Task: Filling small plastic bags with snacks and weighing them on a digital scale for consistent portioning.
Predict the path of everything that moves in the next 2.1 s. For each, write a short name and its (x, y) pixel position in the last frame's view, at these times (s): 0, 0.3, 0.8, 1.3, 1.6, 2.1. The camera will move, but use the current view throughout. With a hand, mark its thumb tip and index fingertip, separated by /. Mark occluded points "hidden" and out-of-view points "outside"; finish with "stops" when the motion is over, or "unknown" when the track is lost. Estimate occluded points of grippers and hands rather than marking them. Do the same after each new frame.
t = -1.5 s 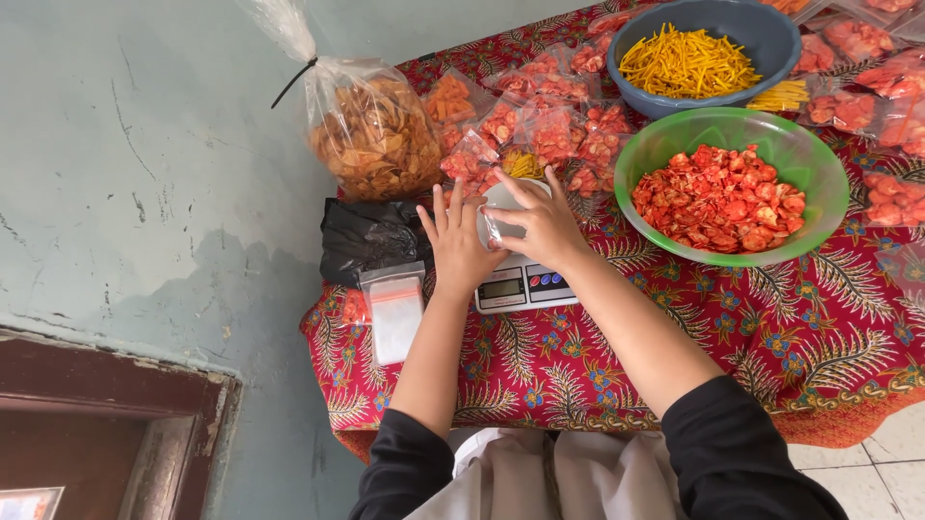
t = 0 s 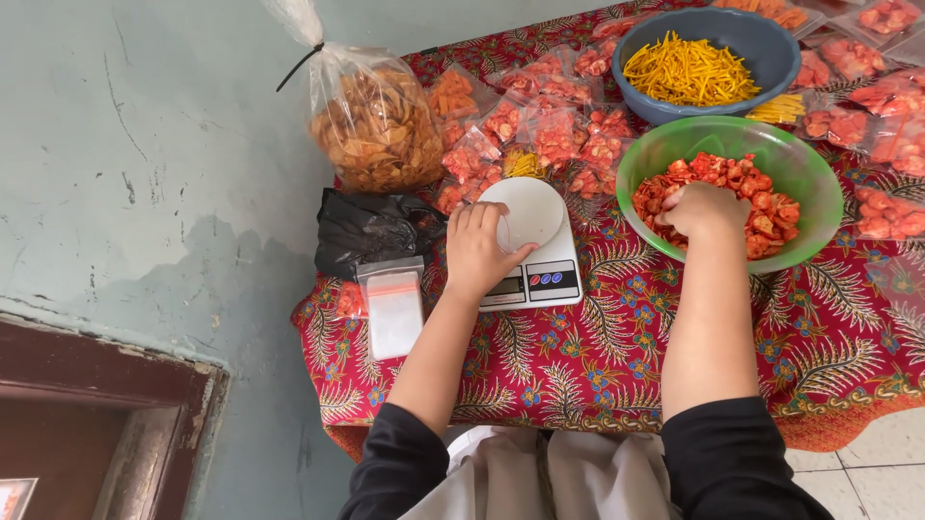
pinch of red snack pieces: hidden (669, 200) (555, 199) hidden hidden hidden
left hand: (531, 248)/(504, 212) (532, 248)/(503, 211) (536, 242)/(498, 213) (533, 244)/(510, 217) (545, 266)/(517, 212) (534, 256)/(519, 212)
right hand: (660, 218)/(665, 208) (668, 200)/(665, 196) (557, 203)/(556, 185) (518, 238)/(513, 232) (516, 254)/(516, 224) (516, 253)/(517, 221)

